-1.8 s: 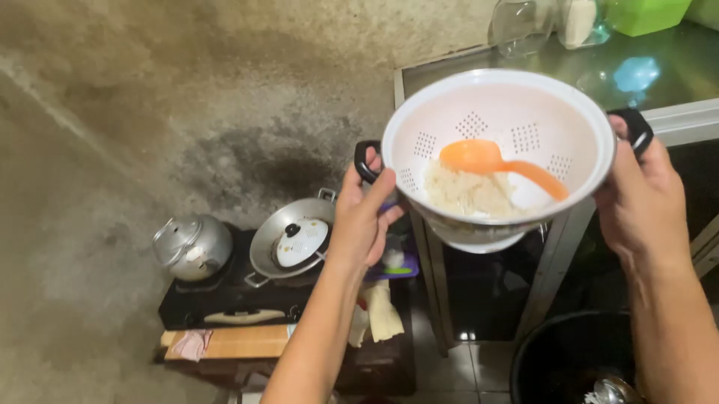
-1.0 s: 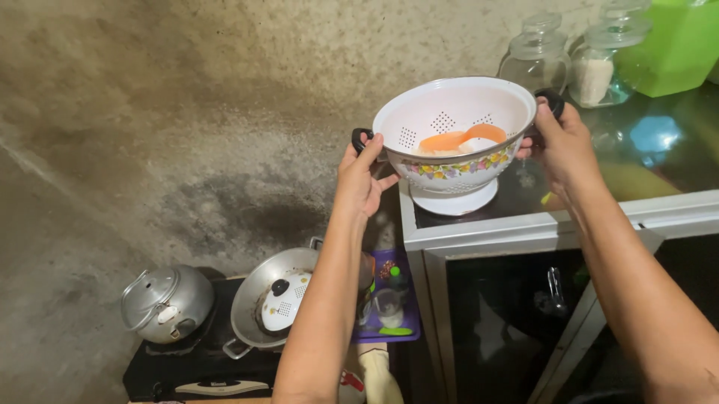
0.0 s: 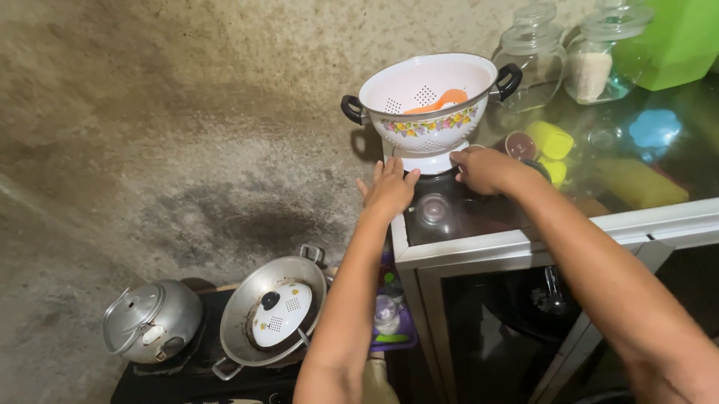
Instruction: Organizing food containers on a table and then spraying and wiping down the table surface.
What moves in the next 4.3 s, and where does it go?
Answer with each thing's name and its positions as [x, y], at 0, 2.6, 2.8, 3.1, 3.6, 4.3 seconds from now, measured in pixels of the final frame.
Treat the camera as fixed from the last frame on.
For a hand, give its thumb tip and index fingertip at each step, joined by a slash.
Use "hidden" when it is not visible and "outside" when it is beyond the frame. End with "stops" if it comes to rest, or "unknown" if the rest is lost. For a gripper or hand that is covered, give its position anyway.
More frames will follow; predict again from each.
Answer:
right hand: [459, 176]/[453, 154] outside outside outside outside outside

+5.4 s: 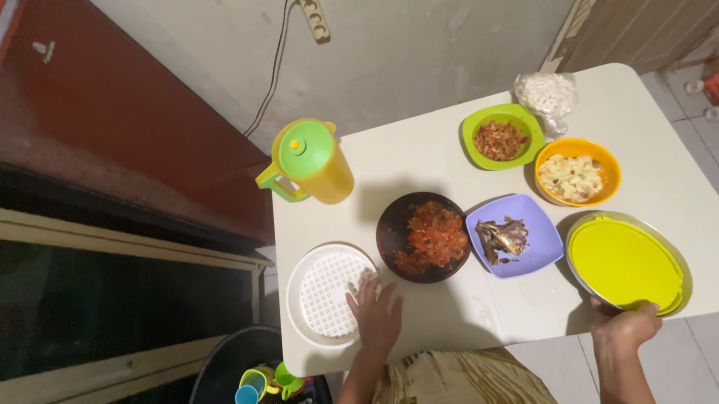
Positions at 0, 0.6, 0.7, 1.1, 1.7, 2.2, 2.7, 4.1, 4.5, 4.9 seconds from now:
white perforated plastic food cover: [334, 295] [332, 295] [326, 290] [343, 247] [420, 253] [422, 243] [425, 243] [405, 265] [402, 281] [358, 363]
dark round plate of red sambal: [424, 237] [424, 237] [424, 237] [424, 237] [424, 237] [424, 237] [424, 237] [401, 270] [398, 289] [354, 383]
left hand: [400, 301]/[393, 286] [371, 321]/[371, 306] [358, 313]/[359, 302] [327, 284]/[323, 271] [369, 273]/[378, 259] [382, 272]/[389, 265] [386, 274]/[387, 267] [363, 282]/[373, 277] [361, 304]/[362, 298] outside/[325, 389]
right hand: [659, 304]/[643, 286] [580, 289]/[546, 282] [537, 280]/[517, 276] [526, 265]/[511, 274] [482, 245]/[476, 238] [446, 216]/[464, 214] [452, 214]/[465, 211] [437, 229]/[431, 240] [437, 237]/[428, 248] [386, 289]/[386, 285]

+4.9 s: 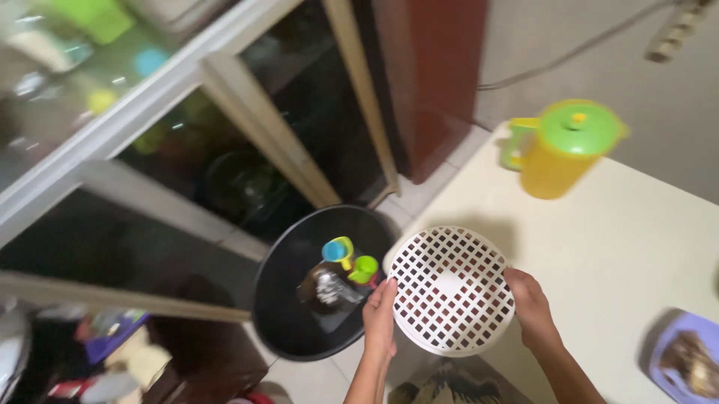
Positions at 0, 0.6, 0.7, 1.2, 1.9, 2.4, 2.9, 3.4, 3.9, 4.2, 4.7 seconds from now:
white perforated plastic food cover: [451, 290] [240, 292] [185, 283] outside outside outside outside outside hidden hidden hidden
dark round plate of red sambal: [451, 294] [249, 300] [199, 290] outside outside outside outside outside hidden hidden hidden
left hand: [390, 283]/[396, 280] [213, 306]/[228, 298] [172, 300]/[188, 292] outside outside outside outside [229, 250]/[231, 236] [378, 332]/[383, 325] [454, 327]/[460, 326] [529, 329]/[529, 328]
right hand: [513, 273]/[505, 272] [307, 234]/[304, 256] [269, 217]/[268, 234] [61, 134]/[82, 164] outside outside outside/[9, 93] [214, 239]/[216, 231] [402, 325]/[402, 318] [502, 322]/[500, 313] outside

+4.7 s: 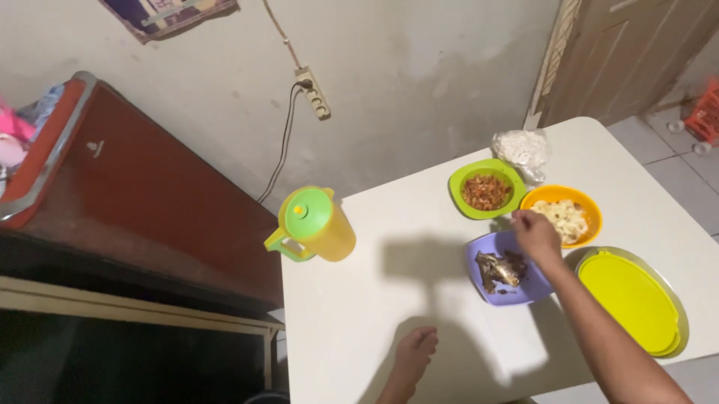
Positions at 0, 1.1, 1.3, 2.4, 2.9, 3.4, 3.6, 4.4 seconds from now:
round yellow plastic lid: [629, 301] [629, 301] [629, 301] [629, 301] [615, 300] [538, 311] [531, 318] [526, 318]
metal pot lid with black knob: [631, 302] [631, 302] [631, 302] [631, 302] [616, 300] [538, 309] [531, 316] [510, 319]
purple square bowl of fish: [508, 268] [508, 268] [508, 268] [508, 268] [499, 268] [434, 258] stops
clear plastic bag of white crackers: [521, 151] [532, 139] [535, 136] [379, 299] stops
left hand: [435, 336]/[437, 332] [461, 280]/[464, 277] [449, 280]/[453, 279] [382, 325]/[340, 324] [481, 302]/[469, 289] [423, 301]/[411, 291] [446, 308]/[439, 303] [481, 334]/[477, 331]
right hand: [512, 217]/[514, 216] [537, 181]/[540, 174] [540, 170]/[545, 167] [536, 305]/[541, 272] [568, 317]/[567, 298] [502, 341]/[496, 328] [516, 316]/[512, 308] [535, 293]/[547, 267]

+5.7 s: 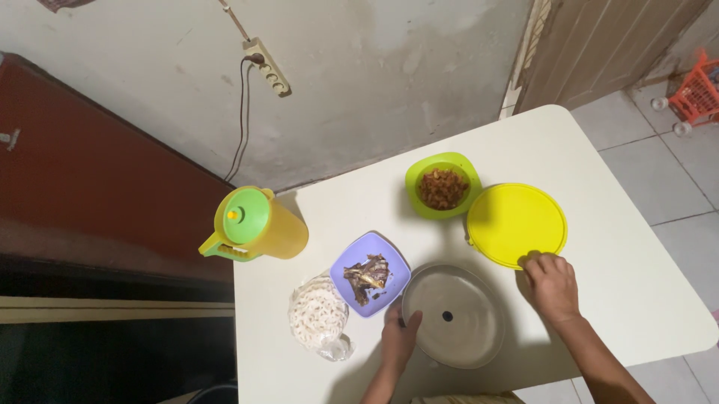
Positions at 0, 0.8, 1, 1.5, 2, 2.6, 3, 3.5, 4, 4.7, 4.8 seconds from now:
round yellow plastic lid: [516, 226] [519, 233] [519, 233] [483, 258] [372, 368] outside outside outside outside outside outside
metal pot lid with black knob: [452, 316] [467, 319] stops
orange bowl of pale food: hidden [519, 237] [519, 237] [484, 263] [375, 376] outside outside outside outside outside outside
left hand: [420, 314]/[407, 306] [479, 232]/[473, 228] [483, 233]/[484, 226] [443, 273]/[446, 269] outside/[344, 398] outside outside outside outside outside outside
right hand: [522, 274]/[524, 263] [554, 228]/[548, 223] [555, 229]/[550, 223] [525, 243]/[518, 233] [390, 323]/[375, 302] outside outside outside outside outside outside

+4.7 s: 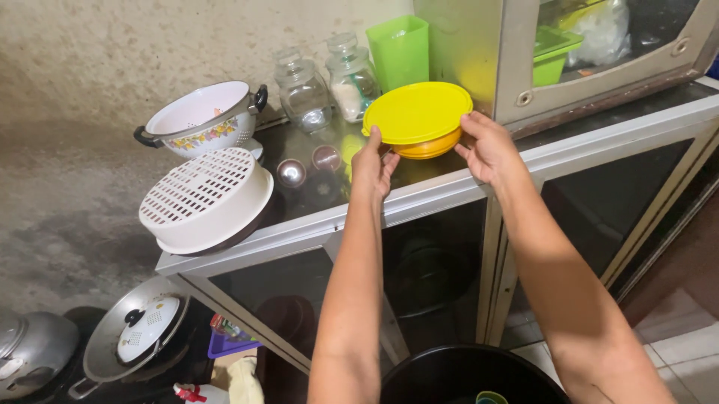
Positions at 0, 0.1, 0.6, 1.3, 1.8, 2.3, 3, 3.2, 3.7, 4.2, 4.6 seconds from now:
orange bowl of pale food: [424, 143] [423, 141] [433, 131] [433, 131] hidden hidden hidden hidden hidden hidden hidden
left hand: [378, 130]/[389, 134] [374, 128]/[386, 133] [380, 128]/[383, 131] [491, 339]/[491, 328] outside outside outside outside outside outside outside
right hand: [463, 117]/[456, 110] [462, 116]/[455, 107] [465, 119]/[478, 108] [518, 380]/[512, 367] outside outside outside outside outside unknown

